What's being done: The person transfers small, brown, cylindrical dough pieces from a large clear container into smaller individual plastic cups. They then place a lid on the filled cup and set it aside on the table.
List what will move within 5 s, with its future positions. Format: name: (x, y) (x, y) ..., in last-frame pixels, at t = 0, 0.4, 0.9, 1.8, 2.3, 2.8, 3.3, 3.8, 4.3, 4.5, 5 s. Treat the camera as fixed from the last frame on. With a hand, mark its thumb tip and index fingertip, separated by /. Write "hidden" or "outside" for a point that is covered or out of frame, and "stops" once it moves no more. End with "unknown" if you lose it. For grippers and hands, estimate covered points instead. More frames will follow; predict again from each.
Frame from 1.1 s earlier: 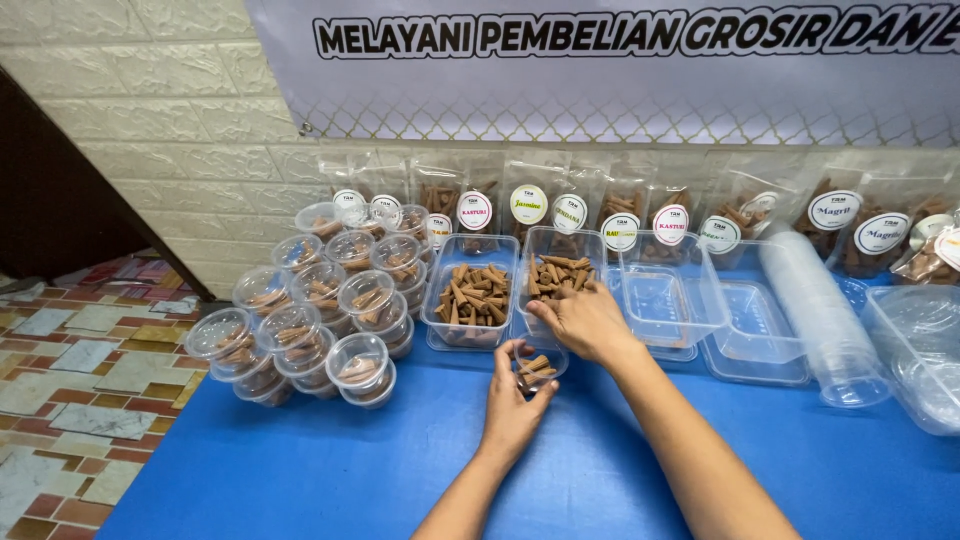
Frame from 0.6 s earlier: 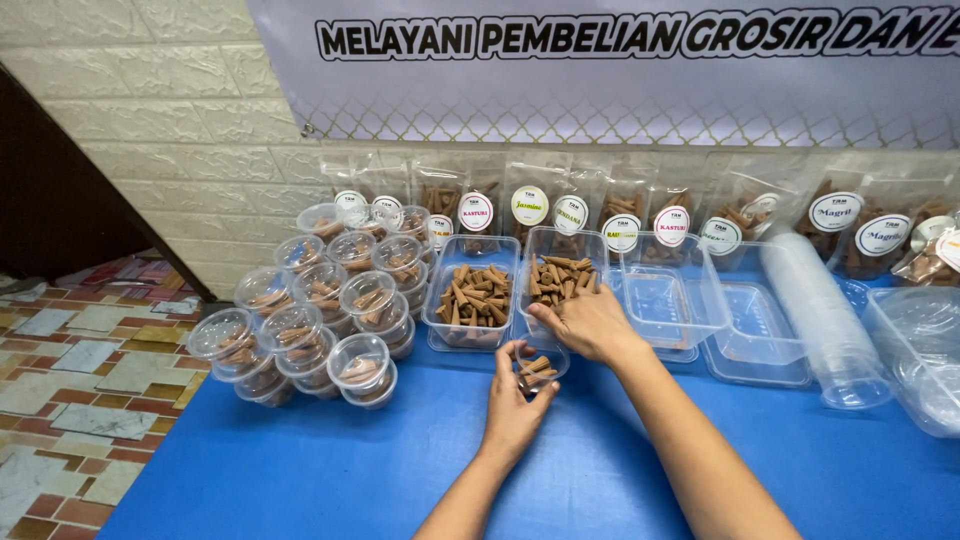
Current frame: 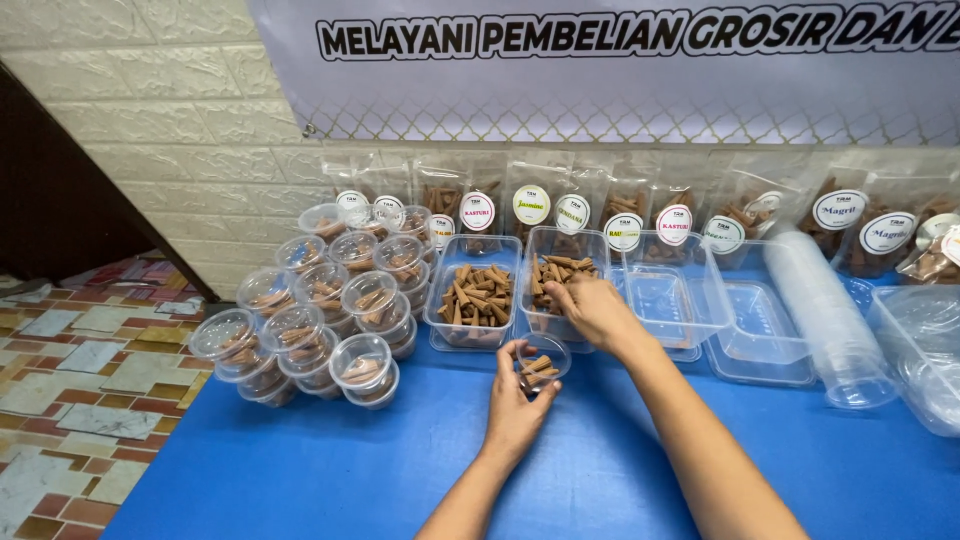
handful of brown dough pieces: (558, 297) (544, 302) (531, 350) (535, 354) (536, 355) (535, 354) (535, 353) hidden hidden hidden hidden
right hand: (546, 284)/(557, 312) (548, 314)/(544, 306) (543, 355)/(534, 356) (540, 352)/(530, 354) (546, 350)/(537, 350) (549, 348)/(541, 346) (545, 348)/(537, 349) (548, 305)/(546, 309) (556, 304)/(554, 311) (571, 309)/(556, 308) (558, 305)/(556, 308)

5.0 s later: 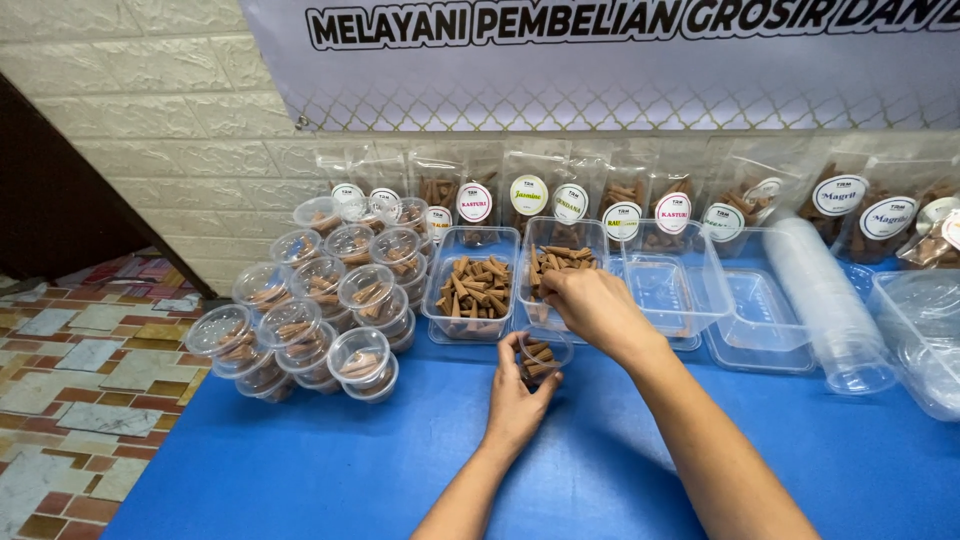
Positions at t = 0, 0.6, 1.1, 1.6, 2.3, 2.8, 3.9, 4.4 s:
small clear plastic cup: (542, 357) (541, 359) (555, 363) (601, 397) (715, 430) (704, 433) (661, 394) (672, 399)
round clear plastic lid: hidden hidden hidden hidden hidden (934, 365) (715, 372) (675, 389)
left hand: (561, 372)/(530, 334) (562, 371)/(531, 335) (574, 381)/(541, 337) (615, 420)/(592, 370) (733, 458)/(706, 400) (724, 465)/(699, 406) (681, 422)/(652, 364) (704, 429)/(662, 360)
right hand: (557, 295)/(555, 299) (564, 298)/(565, 303) (593, 325)/(593, 323) (828, 320)/(826, 306) outside outside (729, 379)/(727, 337) (689, 382)/(691, 363)

